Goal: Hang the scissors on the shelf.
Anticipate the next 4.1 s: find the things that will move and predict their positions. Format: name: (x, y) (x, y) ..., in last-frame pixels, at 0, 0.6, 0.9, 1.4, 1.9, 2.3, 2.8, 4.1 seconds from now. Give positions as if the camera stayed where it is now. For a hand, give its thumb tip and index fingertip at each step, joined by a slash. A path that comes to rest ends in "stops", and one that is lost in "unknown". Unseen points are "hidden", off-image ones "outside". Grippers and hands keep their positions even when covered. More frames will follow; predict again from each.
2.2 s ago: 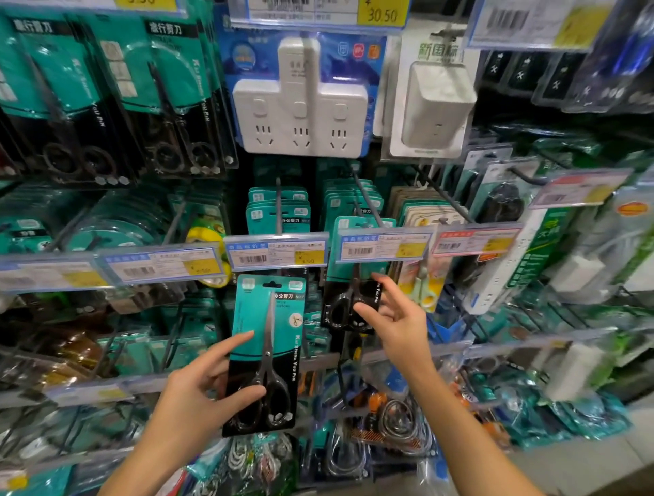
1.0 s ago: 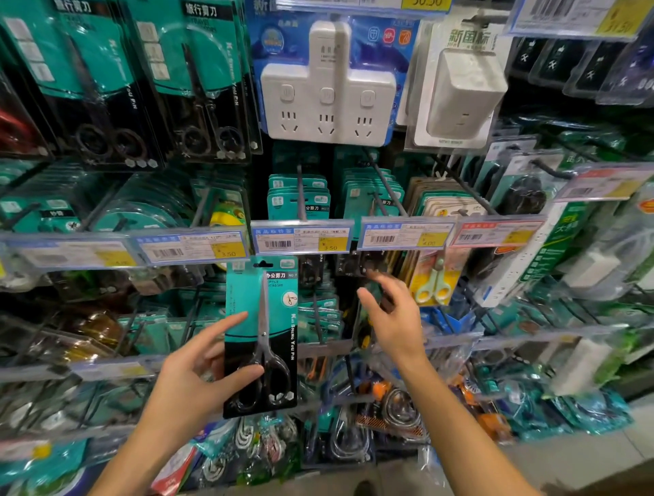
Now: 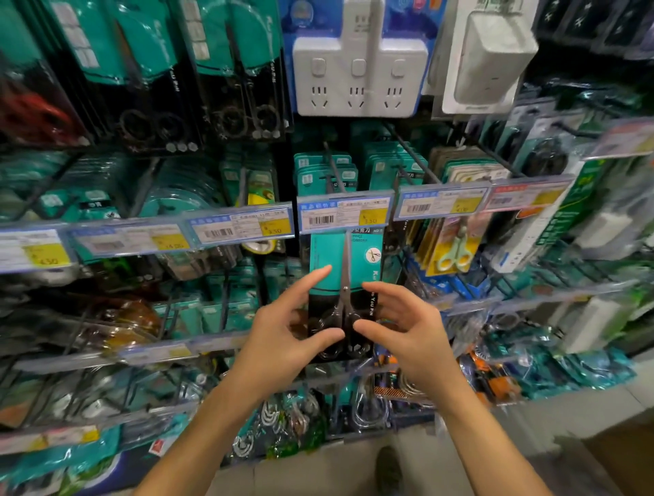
black-handled scissors in teal pack: (344, 290) (345, 267) (345, 259) (337, 246) (330, 230) (329, 228) (328, 230) hidden
left hand: (344, 330)/(333, 266) (343, 308)/(334, 251) (345, 307)/(325, 244) (327, 287)/(320, 244) (317, 266)/(314, 246) (313, 262)/(306, 244) (343, 318)/(328, 279) outside
right hand: (357, 324)/(361, 285) (354, 308)/(359, 266) (354, 303)/(358, 254) (346, 280)/(348, 250) (339, 257)/(342, 244) (332, 252)/(340, 235) (353, 323)/(373, 287) outside

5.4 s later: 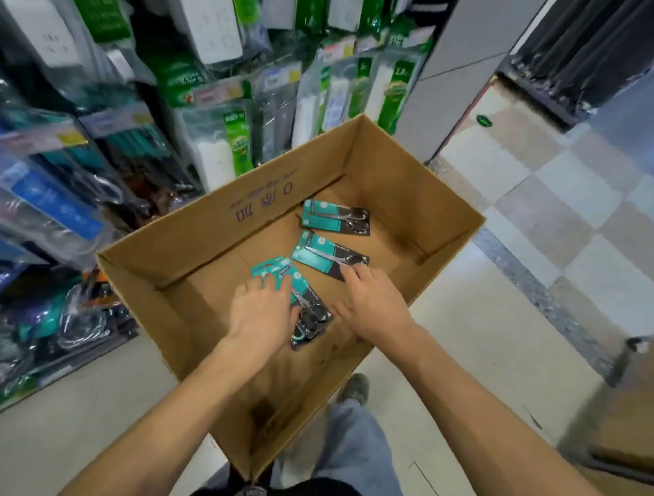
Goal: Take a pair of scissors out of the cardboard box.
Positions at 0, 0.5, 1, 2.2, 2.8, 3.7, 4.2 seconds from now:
black-handled scissors in teal pack: (298, 300) (298, 300) (297, 298) (184, 348) outside hidden hidden
black-handled scissors in teal pack: (330, 257) (330, 257) (332, 257) (266, 282) outside hidden outside
left hand: (302, 300)/(287, 268) (317, 285)/(296, 268) (311, 305)/(285, 285) (215, 383)/(161, 335) unknown
right hand: (331, 299)/(341, 265) (347, 262)/(339, 246) (349, 267)/(328, 245) (297, 298)/(268, 261) outside unknown

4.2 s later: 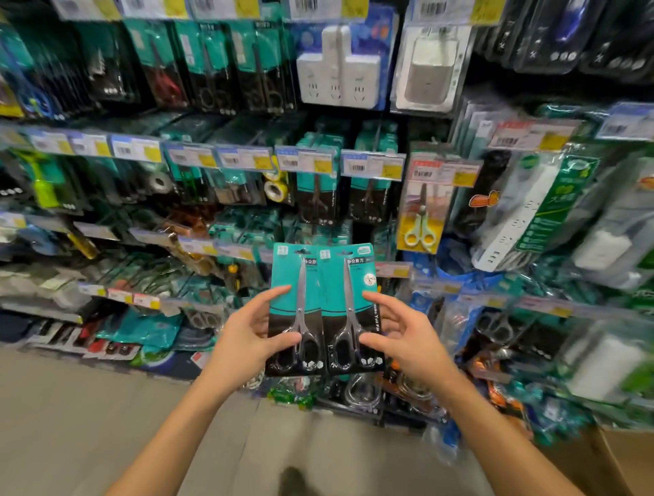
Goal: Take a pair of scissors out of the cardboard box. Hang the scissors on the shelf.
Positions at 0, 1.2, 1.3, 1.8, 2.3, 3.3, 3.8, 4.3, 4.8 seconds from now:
black-handled scissors in teal pack: (296, 309) (298, 222) (297, 222) (310, 214) (297, 219) (286, 214) (290, 223) (300, 217) (301, 208)
black-handled scissors in teal pack: (352, 309) (365, 211) (364, 211) (368, 216) (371, 203) (373, 195) (373, 186) stops
left hand: (302, 336)/(295, 287) (295, 243)/(297, 205) (293, 245)/(296, 208) (307, 236)/(308, 200) (294, 242)/(296, 205) (282, 236)/(287, 197) (289, 246)/(290, 210) (299, 239)/(296, 205) (299, 231)/(297, 199)
right hand: (359, 337)/(361, 294) (366, 235)/(377, 205) (366, 236)/(377, 206) (371, 242)/(380, 211) (371, 226)/(381, 199) (370, 211)/(380, 207) (302, 241)/(310, 219) (306, 245)/(312, 219) (305, 233)/(311, 206)

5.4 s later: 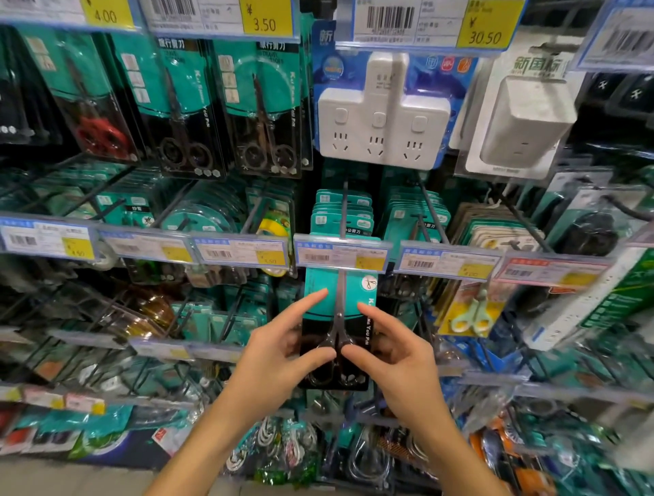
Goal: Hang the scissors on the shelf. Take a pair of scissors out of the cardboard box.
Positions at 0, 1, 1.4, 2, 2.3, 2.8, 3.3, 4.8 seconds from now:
black-handled scissors in teal pack: (338, 321) (336, 285) (337, 270) (339, 262) stops
left hand: (335, 352)/(330, 289) (321, 319)/(323, 282) (320, 306)/(325, 274) (318, 296)/(323, 272) (326, 340)/(320, 308) outside unknown
right hand: (348, 353)/(356, 309) (341, 316)/(347, 287) (342, 300)/(351, 277) (339, 294)/(345, 271) (347, 340)/(366, 299) outside unknown

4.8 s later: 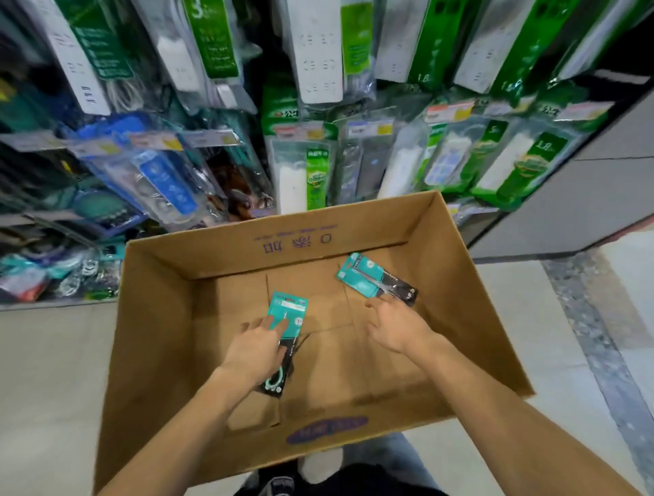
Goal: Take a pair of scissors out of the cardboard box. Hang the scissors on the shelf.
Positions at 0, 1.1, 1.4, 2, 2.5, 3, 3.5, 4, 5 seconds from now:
mint-handled scissors in teal pack: (280, 343) (289, 343) (286, 340) (161, 354) outside outside outside outside outside
black-handled scissors in teal pack: (376, 281) (370, 300) (368, 319) (235, 338) outside outside outside outside outside
left hand: (285, 341)/(286, 314) (292, 365)/(287, 319) (292, 364)/(288, 320) (175, 398)/(137, 341) outside outside outside outside outside
right hand: (365, 323)/(366, 302) (380, 316)/(367, 286) (373, 334)/(357, 305) (248, 361)/(236, 317) outside outside outside outside outside

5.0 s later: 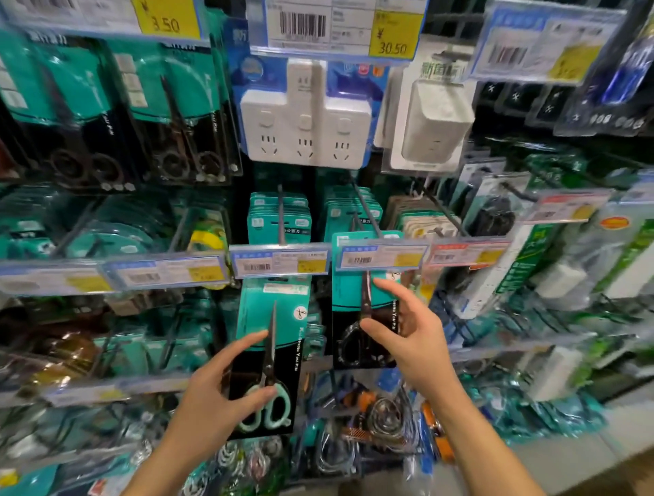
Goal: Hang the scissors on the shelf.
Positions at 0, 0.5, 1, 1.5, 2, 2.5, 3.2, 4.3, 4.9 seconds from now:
mint-handled scissors in teal pack: (269, 356) (267, 356) (288, 348) (278, 356) (284, 362) (272, 369) (279, 367) (280, 320) (282, 312)
black-handled scissors in teal pack: (366, 300) (372, 301) (378, 301) (361, 278) (353, 267) (352, 263) (350, 256) stops
left hand: (281, 390)/(271, 327) (274, 389)/(267, 325) (297, 386)/(290, 320) (289, 391)/(284, 326) (289, 405)/(291, 338) (275, 414)/(279, 348) (297, 398)/(276, 340) (285, 366)/(276, 299) (274, 359)/(263, 304)
right hand: (364, 322)/(372, 285) (368, 326)/(374, 287) (373, 323)/(383, 282) (356, 297)/(366, 274) (346, 283)/(359, 264) (348, 281)/(358, 268) (292, 400)/(294, 357) (286, 362)/(288, 308) (293, 356)/(294, 312)

